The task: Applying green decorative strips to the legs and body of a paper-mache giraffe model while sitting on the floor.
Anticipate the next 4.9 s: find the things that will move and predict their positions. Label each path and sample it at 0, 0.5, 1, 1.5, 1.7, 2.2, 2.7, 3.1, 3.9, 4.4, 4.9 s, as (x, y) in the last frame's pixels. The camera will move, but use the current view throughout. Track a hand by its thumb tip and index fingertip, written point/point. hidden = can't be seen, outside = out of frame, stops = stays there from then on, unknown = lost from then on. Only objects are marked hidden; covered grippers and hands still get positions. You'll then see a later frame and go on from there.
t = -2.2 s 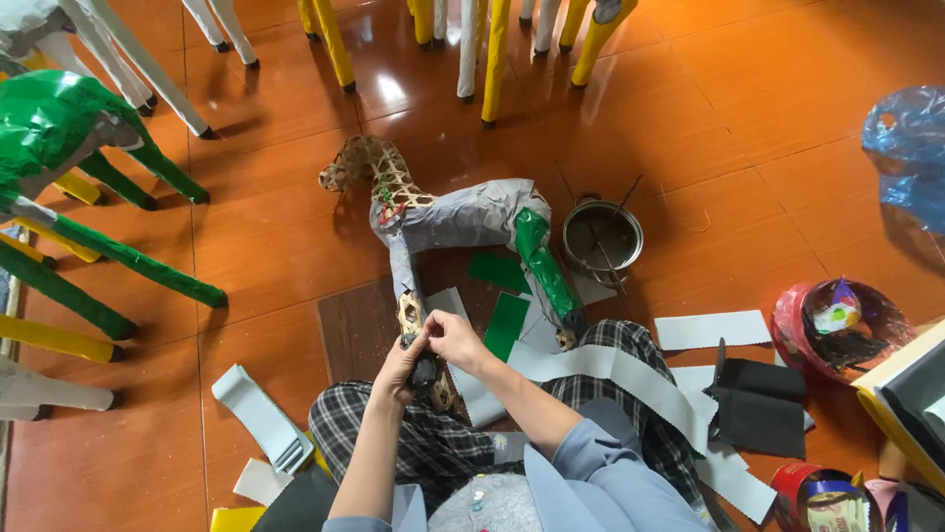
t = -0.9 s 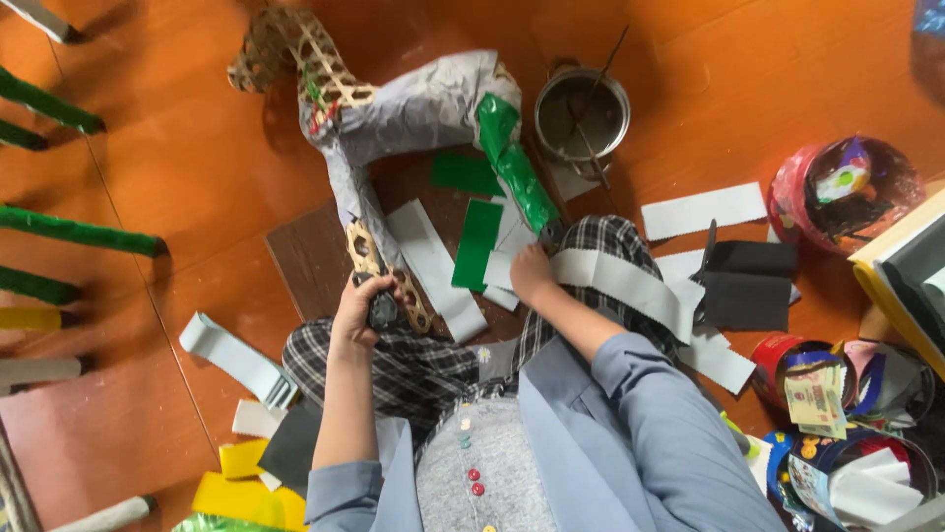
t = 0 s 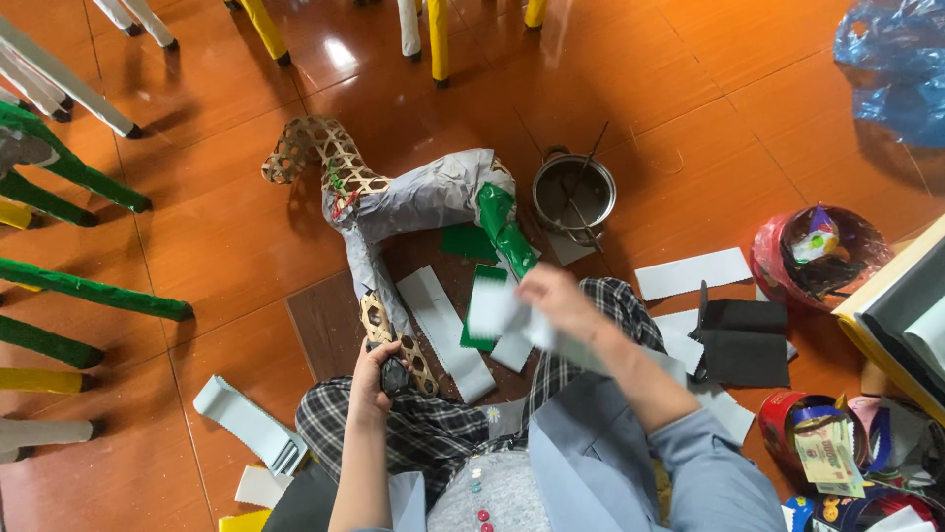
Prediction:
long green strip with white back: (554, 328) (615, 226) (610, 245) (589, 241) (579, 311) (567, 398) (512, 363) (491, 347) (456, 296) (474, 303) (478, 304)
left hand: (400, 345)/(381, 337) (405, 347)/(392, 336) (404, 343)/(394, 333) (408, 339)/(393, 329) (408, 338)/(392, 333) (383, 346)/(375, 341) (336, 378)/(355, 360) (364, 364)/(364, 356) (368, 362)/(370, 366) (375, 377)/(378, 354) (426, 362)/(383, 341)
right hand: (514, 306)/(514, 305) (567, 185)/(566, 185) (532, 203)/(540, 198) (570, 204)/(562, 187) (503, 272)/(477, 254) (374, 365)/(349, 356) (377, 387)/(353, 369) (405, 390)/(439, 404) (427, 336)/(429, 331) (449, 340)/(450, 336) (444, 342)/(446, 340)

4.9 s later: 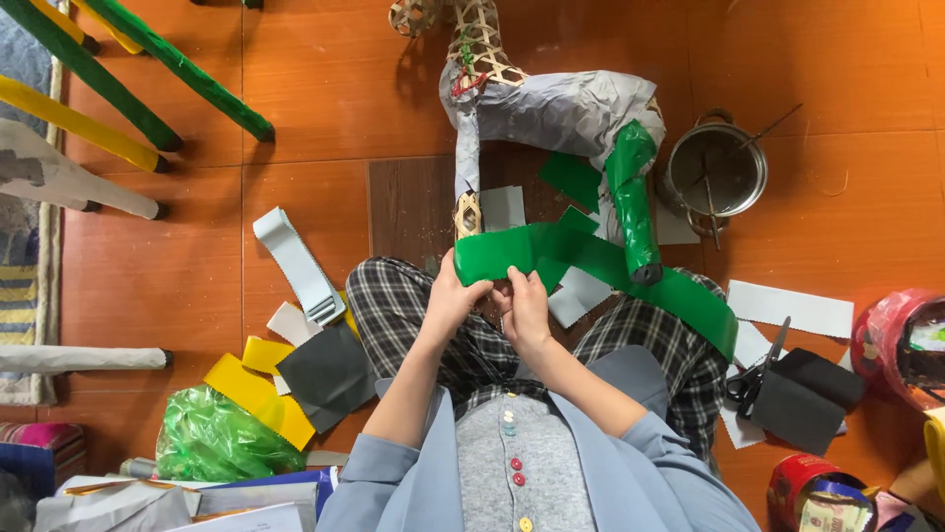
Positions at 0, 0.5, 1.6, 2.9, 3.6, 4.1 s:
long green strip with white back: (588, 251) (591, 261) (413, 210) (520, 229) (474, 246) (503, 145)
left hand: (497, 283)/(459, 244) (493, 263)/(459, 239) (396, 183)/(360, 151) (491, 244)/(471, 227) (482, 230)/(417, 190) (534, 203)/(537, 132)
right hand: (512, 270)/(513, 268) (516, 275)/(513, 291) (440, 224)/(470, 212) (506, 246)/(496, 240) (454, 214)/(454, 218) (480, 218)/(486, 217)

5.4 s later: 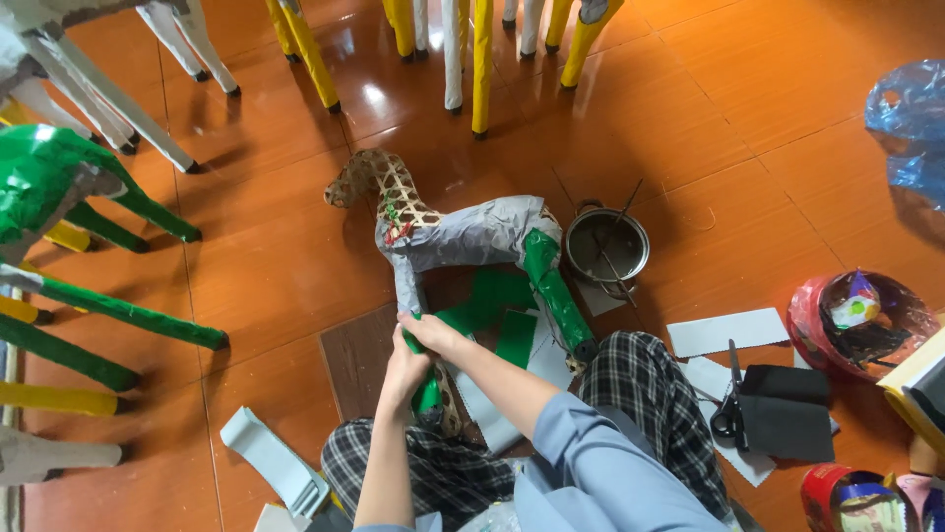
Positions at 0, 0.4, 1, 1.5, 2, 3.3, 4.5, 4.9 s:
long green strip with white back: (436, 337) (415, 356) (393, 325) (429, 314) (420, 367) (418, 348) (412, 355) (416, 358)
thin glue stick applicator: (614, 272) (614, 272) (614, 272) (614, 272) (614, 272) (614, 272) (614, 272) (599, 252)
left hand: (449, 346)/(405, 323) (442, 353)/(388, 326) (396, 269)/(386, 252) (422, 321)/(395, 316) (425, 329)/(393, 318) (415, 306)/(401, 308) (380, 295)/(387, 293) (389, 292)/(388, 287)
right hand: (397, 316)/(409, 332) (393, 325)/(395, 336) (392, 356)/(403, 335) (431, 325)/(438, 335) (390, 315)/(395, 324) (422, 318)/(428, 321) (480, 262)/(476, 250) (604, 277)/(595, 258)

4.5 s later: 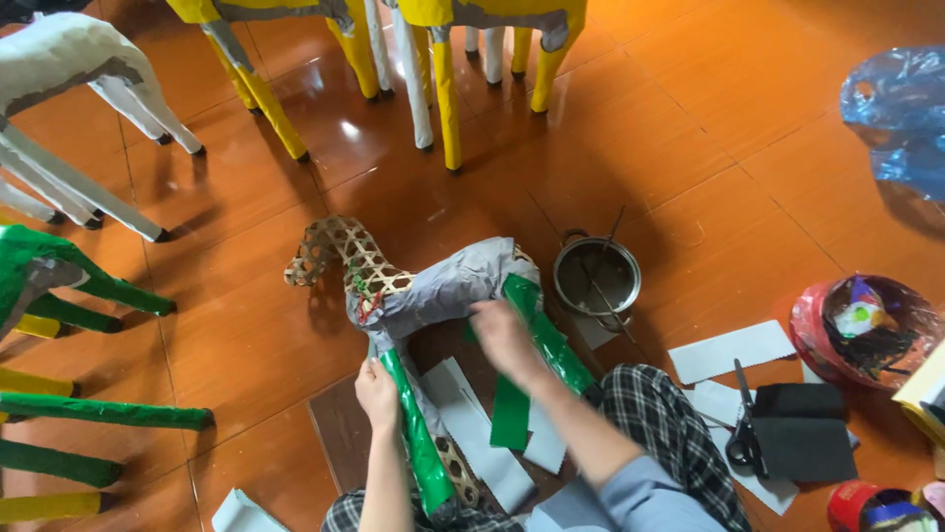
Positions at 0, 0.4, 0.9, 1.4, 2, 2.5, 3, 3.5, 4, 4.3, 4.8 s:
thin glue stick applicator: (605, 303) (596, 289) (588, 310) (522, 337) (403, 382) (383, 364) (607, 287) (586, 312) stops
left hand: (372, 361)/(380, 357) (381, 357)/(379, 350) (378, 356)/(377, 347) (370, 365)/(361, 348) (362, 368)/(364, 354) (342, 372)/(357, 350) (351, 364)/(373, 344) (346, 366)/(372, 343) (396, 360)/(377, 359) (386, 362)/(369, 355) (383, 368)/(362, 356)
right hand: (473, 323)/(467, 310) (604, 314)/(592, 295) (588, 337)/(590, 323) (532, 334)/(523, 318) (439, 390)/(414, 383) (428, 381)/(409, 372) (636, 311)/(633, 302) (364, 363)/(389, 359) (393, 347)/(403, 351) (387, 349)/(402, 354) (397, 342)/(399, 346)

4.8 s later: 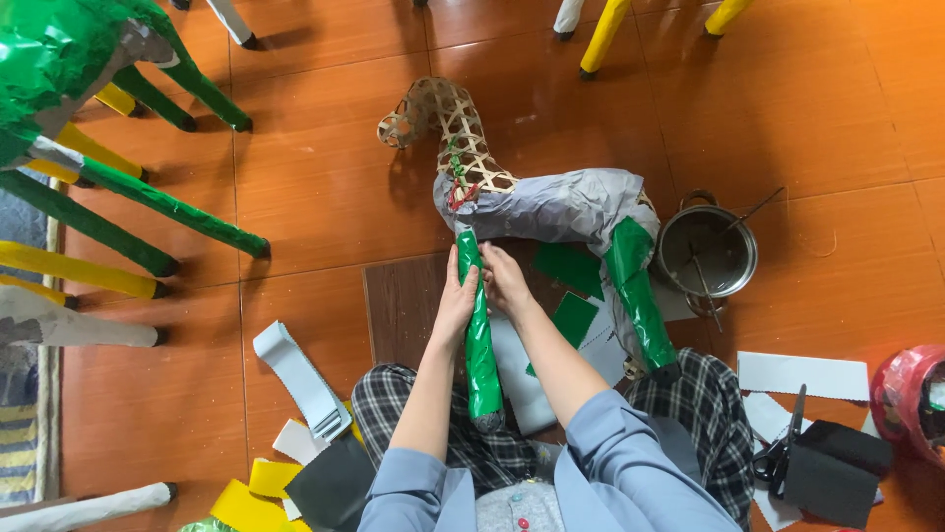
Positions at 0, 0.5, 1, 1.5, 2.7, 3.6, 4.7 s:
paper-mache giraffe model: (534, 207) (532, 211) (522, 217) (513, 217) (510, 221) (526, 215) (511, 219)
long green strip with white back: (478, 325) (478, 342) (479, 343) (475, 335) (482, 341) (487, 344) (480, 356)
thin glue stick applicator: (706, 288) (706, 288) (711, 278) (691, 297) (495, 256) (711, 276) (722, 301)
left hand: (474, 264)/(450, 243) (475, 277)/(438, 267) (475, 288)/(438, 277) (441, 276)/(429, 266) (452, 265)/(436, 251) (447, 202)/(444, 203) (461, 234)/(446, 207)
right hand: (482, 241)/(478, 245) (521, 264)/(515, 248) (721, 320)/(720, 291) (702, 318)/(694, 306) (533, 279)/(523, 267) (728, 303)/(731, 296) (454, 355)/(469, 315)

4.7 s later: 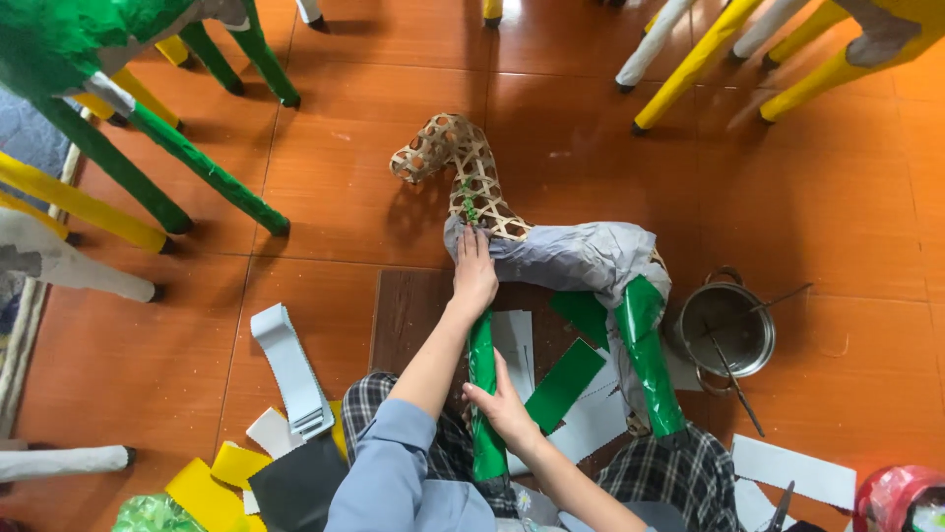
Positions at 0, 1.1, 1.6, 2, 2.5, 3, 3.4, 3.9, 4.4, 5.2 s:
paper-mache giraffe model: (546, 259) (557, 257) (558, 258) (553, 254) (553, 258) (558, 258) (542, 256) (425, 217) (417, 256) (417, 245)
long green strip with white back: (484, 387) (470, 339) (474, 358) (479, 378) (483, 390) (484, 379) (495, 302) (542, 321) (478, 343) (477, 336)
left hand: (489, 260)/(480, 230) (487, 223)/(487, 228) (457, 203)/(446, 189) (435, 234)/(440, 225) (481, 250)/(468, 231) (483, 244)/(472, 222) (471, 339)/(451, 330) (451, 424)/(438, 360) (473, 342)/(452, 322) (471, 416)/(474, 407)
right hand: (466, 386)/(486, 346) (471, 384)/(485, 348) (475, 389)/(494, 353) (471, 383)/(488, 350) (471, 387)/(486, 353) (470, 422)/(504, 368) (481, 361)/(499, 316) (571, 434)/(582, 394) (753, 528)/outside outside

